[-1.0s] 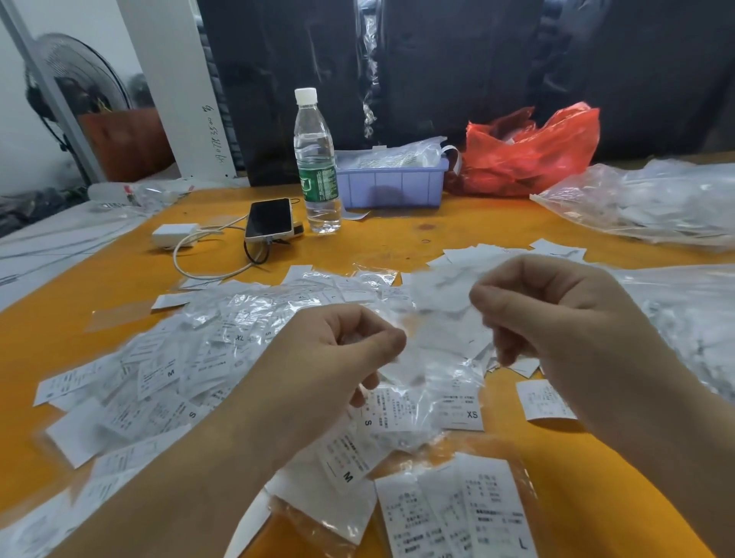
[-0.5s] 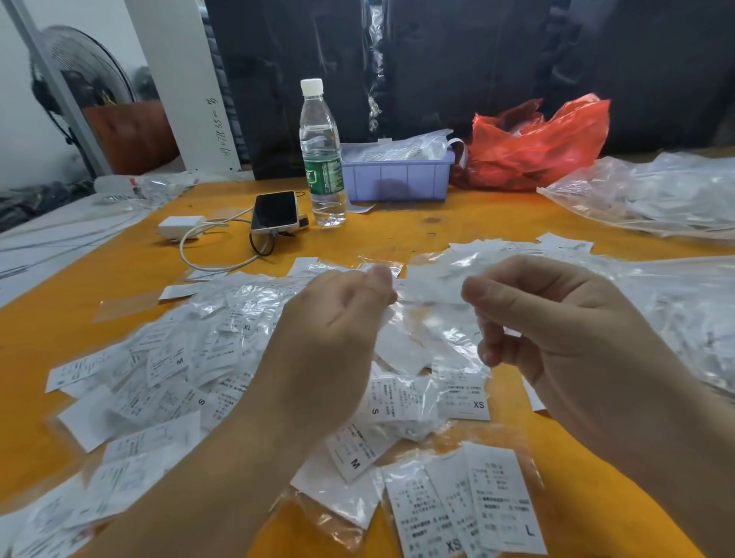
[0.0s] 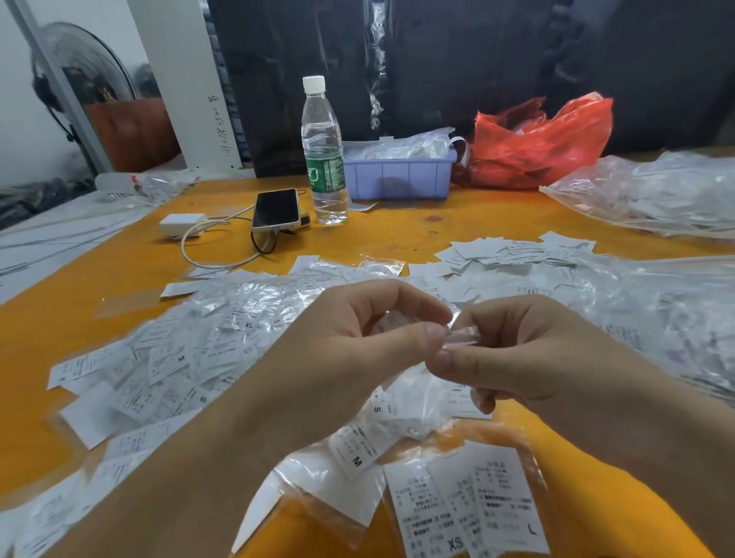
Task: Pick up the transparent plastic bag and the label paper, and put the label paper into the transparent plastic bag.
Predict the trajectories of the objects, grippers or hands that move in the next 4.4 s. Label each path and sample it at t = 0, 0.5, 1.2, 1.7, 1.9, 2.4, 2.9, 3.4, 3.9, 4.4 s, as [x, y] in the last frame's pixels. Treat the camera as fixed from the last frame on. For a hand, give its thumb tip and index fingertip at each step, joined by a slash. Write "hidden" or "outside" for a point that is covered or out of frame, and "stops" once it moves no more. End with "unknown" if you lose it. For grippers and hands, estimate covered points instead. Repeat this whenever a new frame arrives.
white XXL label paper: [446, 337] [405, 367] [406, 371] [491, 315] [468, 329] [489, 286] [494, 280] [497, 272] [502, 273] [483, 288]
small transparent plastic bag: [411, 351] [422, 369] [429, 375] [388, 306] [394, 309] [438, 344] [454, 352] [449, 348] [451, 349] [455, 375]
left hand: [449, 339]/[464, 319] [439, 323]/[450, 330] [437, 319]/[449, 335] [355, 283]/[375, 266] [368, 294]/[404, 302] [441, 329]/[439, 316] [456, 348]/[455, 300] [457, 348]/[449, 292] [456, 348]/[452, 293] [469, 364]/[482, 344]
right hand: [425, 370]/[438, 384] [449, 320]/[439, 340] [425, 346]/[440, 356] [482, 311]/[512, 297] [461, 331]/[473, 306] [486, 281]/[507, 241] [493, 270]/[515, 216] [495, 258]/[522, 198] [502, 258]/[531, 195] [486, 276]/[503, 216]

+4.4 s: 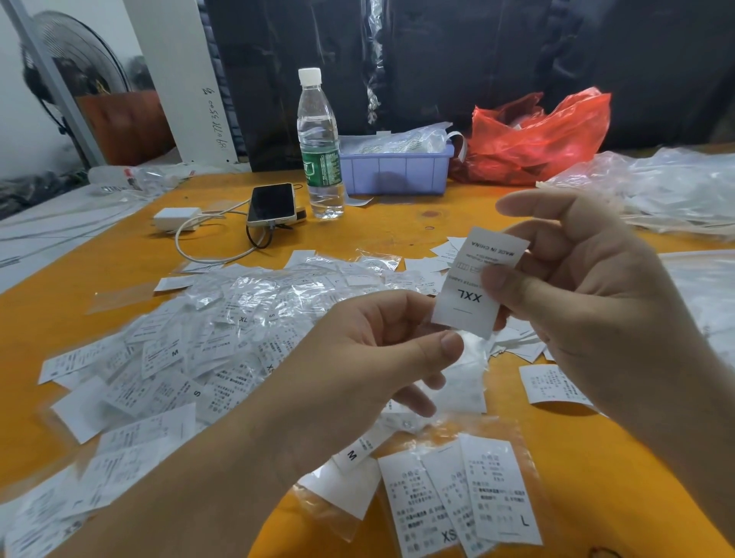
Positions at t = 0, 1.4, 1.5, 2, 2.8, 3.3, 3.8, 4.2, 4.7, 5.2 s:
white XXL label paper: [479, 282] [491, 291] [495, 295] [478, 315] [459, 303] [443, 335] [411, 359] [402, 356] [413, 355] [408, 360]
small transparent plastic bag: [450, 368] [438, 390] [438, 391] [433, 402] [418, 380] [411, 377] [409, 370] [404, 363] stops
left hand: [464, 357]/[477, 338] [483, 376]/[466, 378] [481, 372]/[465, 375] [479, 376]/[464, 372] [442, 338]/[448, 344] [451, 327]/[448, 338] [441, 318]/[446, 331] [440, 298]/[431, 301] [427, 313]/[437, 305] [403, 324]/[407, 302]
right hand: [482, 270]/[499, 209] [491, 328]/[466, 275] [496, 332]/[469, 281] [477, 347]/[451, 296] [455, 337]/[431, 320] [435, 341]/[451, 351] [448, 332]/[441, 345] [434, 362]/[421, 318] [428, 324]/[438, 345] [444, 332]/[442, 331]

